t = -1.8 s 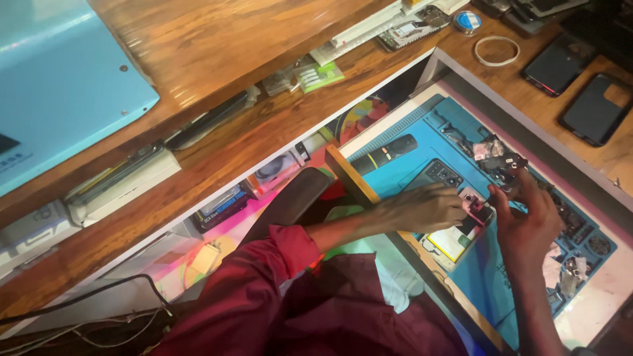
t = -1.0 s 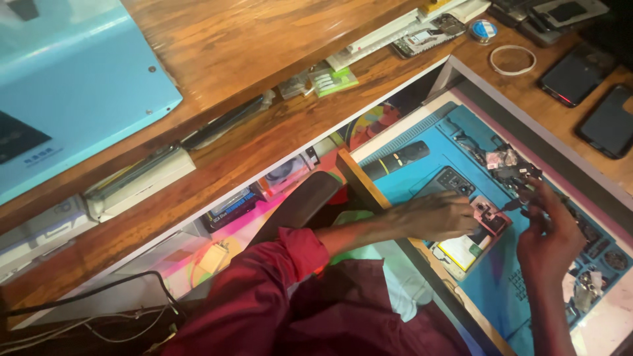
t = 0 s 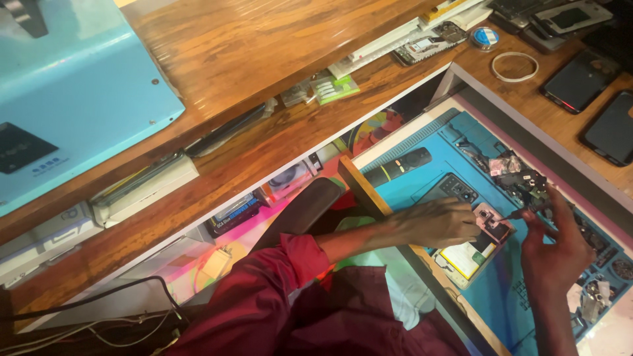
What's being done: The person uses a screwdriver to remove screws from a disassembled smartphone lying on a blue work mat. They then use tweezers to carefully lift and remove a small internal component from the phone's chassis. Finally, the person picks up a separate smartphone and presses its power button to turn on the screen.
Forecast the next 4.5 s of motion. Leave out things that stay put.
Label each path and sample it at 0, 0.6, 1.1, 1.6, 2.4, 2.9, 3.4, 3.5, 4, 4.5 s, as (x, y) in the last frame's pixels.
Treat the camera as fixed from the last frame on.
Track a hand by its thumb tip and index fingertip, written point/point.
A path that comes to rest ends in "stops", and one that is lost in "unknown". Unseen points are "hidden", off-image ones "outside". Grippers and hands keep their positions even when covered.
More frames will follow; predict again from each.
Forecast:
small precision screwdriver: (525, 212) (526, 210) (522, 208) (523, 207) (522, 209) (513, 209) (538, 213) stops
left hand: (471, 245)/(471, 235) (470, 243)/(472, 232) (469, 240)/(473, 229) (469, 241)/(473, 229) (468, 237)/(472, 228) (470, 222)/(467, 216) (471, 225)/(465, 217) stops
right hand: (531, 215)/(550, 187) (541, 213)/(548, 181) (531, 213)/(543, 183) (539, 211)/(541, 181) (516, 213)/(545, 181) (501, 213)/(542, 190) (528, 212)/(572, 197) stops

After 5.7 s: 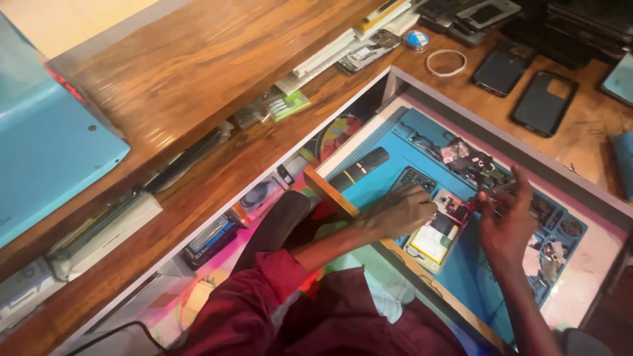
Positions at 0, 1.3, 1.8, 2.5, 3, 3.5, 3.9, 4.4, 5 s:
small precision screwdriver: (492, 194) (512, 196) (500, 196) (498, 192) (498, 191) (492, 191) (487, 189) (483, 188) (477, 190)
left hand: (431, 220)/(429, 214) (427, 222)/(425, 216) (439, 222)/(439, 214) (439, 220)/(441, 210) (439, 220)/(441, 210) (439, 219)/(441, 210) (439, 220)/(441, 210) (440, 219)/(440, 209) (440, 208)/(437, 204)
right hand: (482, 197)/(515, 168) (501, 195)/(543, 175) (495, 194)/(534, 171) (489, 195)/(525, 171) (490, 193)/(528, 170) (485, 194)/(520, 168) (481, 195)/(505, 166) (496, 205)/(494, 169) (470, 196)/(505, 170)

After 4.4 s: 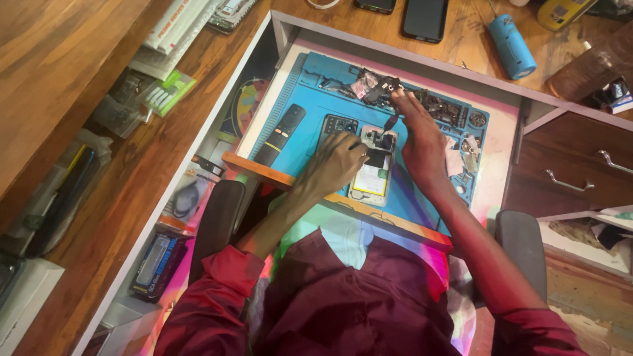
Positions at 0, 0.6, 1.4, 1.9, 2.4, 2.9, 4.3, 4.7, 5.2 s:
small precision screwdriver: (394, 117) (390, 121) (384, 119) (379, 119) (375, 120) (378, 121) (380, 120) (381, 122) (390, 113)
left hand: (366, 160)/(363, 151) (362, 150)/(359, 146) (342, 154)/(331, 156) (342, 150)/(334, 150) (329, 128)/(319, 132) (336, 139)/(330, 135) (343, 149)/(340, 146) (344, 148)/(340, 146) (348, 152)/(343, 144)
right hand: (410, 129)/(398, 94) (385, 128)/(408, 92) (382, 131)/(385, 98) (377, 127)/(377, 101) (373, 128)/(372, 105) (387, 125)/(379, 102) (401, 121)/(381, 98) (389, 127)/(381, 101) (386, 121)/(403, 87)

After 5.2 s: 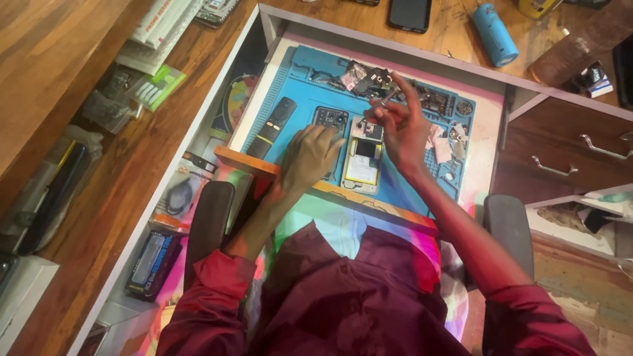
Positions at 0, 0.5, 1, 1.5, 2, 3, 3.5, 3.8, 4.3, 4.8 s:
small precision screwdriver: (382, 102) (385, 107) (387, 106) (387, 104) (381, 105) (360, 105) (356, 103) (354, 104) (355, 104) (360, 103)
left hand: (341, 142)/(335, 135) (338, 139)/(334, 137) (340, 142)/(335, 141) (341, 143)/(336, 141) (335, 138)/(326, 138) (332, 137)/(321, 140) (332, 138)/(324, 137) (334, 138)/(328, 136) stops
right hand: (378, 110)/(394, 76) (383, 112)/(399, 78) (382, 109)/(400, 77) (382, 110)/(400, 77) (375, 111)/(397, 78) (356, 111)/(358, 88) (368, 111)/(352, 87) (357, 106)/(348, 85) (372, 109)/(351, 84) (372, 108)/(358, 84)

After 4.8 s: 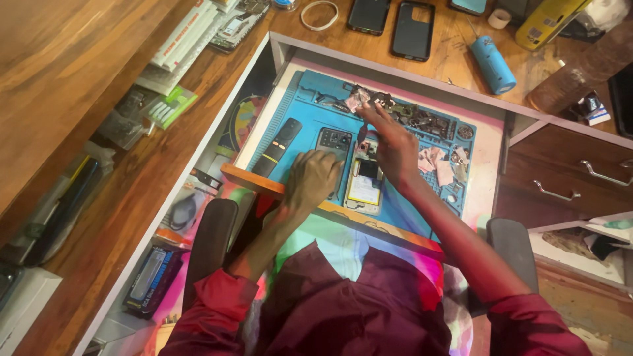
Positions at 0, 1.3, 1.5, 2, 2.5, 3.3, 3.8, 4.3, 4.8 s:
small precision screwdriver: (363, 128) (375, 126) (377, 125) (378, 127) (376, 127) (361, 127) (359, 124) (367, 122) (366, 124)
left hand: (341, 163)/(334, 163) (340, 158)/(337, 156) (341, 161)/(337, 160) (357, 156)/(354, 144) (353, 154)/(351, 145) (334, 171)/(318, 169) (338, 161)/(329, 157) (324, 152)/(317, 149) (327, 154)/(320, 153)
right hand: (375, 132)/(361, 110) (371, 132)/(384, 101) (373, 132)/(386, 101) (375, 133)/(389, 102) (373, 131)/(388, 100) (358, 134)/(361, 114) (376, 125)/(357, 103) (374, 131)/(368, 105) (372, 133)/(364, 107)

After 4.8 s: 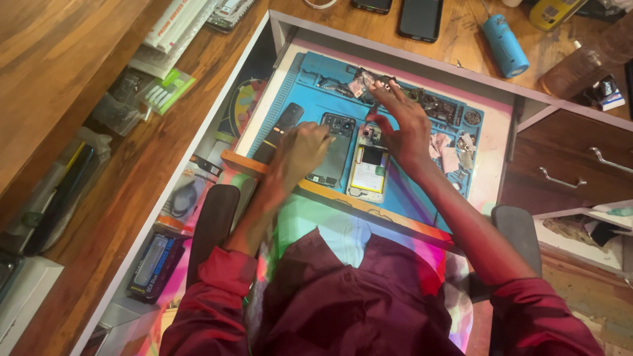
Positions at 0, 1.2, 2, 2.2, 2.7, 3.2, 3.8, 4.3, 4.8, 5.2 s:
small precision screwdriver: (374, 108) (393, 100) (380, 111) (374, 111) (381, 111) (382, 110) (384, 108) (383, 101) (399, 108) (400, 109)
left hand: (333, 139)/(325, 138) (343, 137)/(330, 135) (341, 139)/(327, 144) (341, 139)/(327, 143) (340, 138)/(329, 141) (342, 140)/(331, 142) (344, 143)/(337, 143) (346, 139)/(344, 133) (345, 144)/(341, 142) (345, 146)/(340, 144)
right hand: (381, 117)/(373, 89) (386, 104)/(406, 71) (393, 110)/(379, 86) (386, 111)/(373, 88) (402, 115)/(384, 84) (391, 114)/(387, 83) (380, 116)/(394, 77) (376, 110)/(399, 70) (392, 115)/(413, 83) (393, 114)/(414, 82)

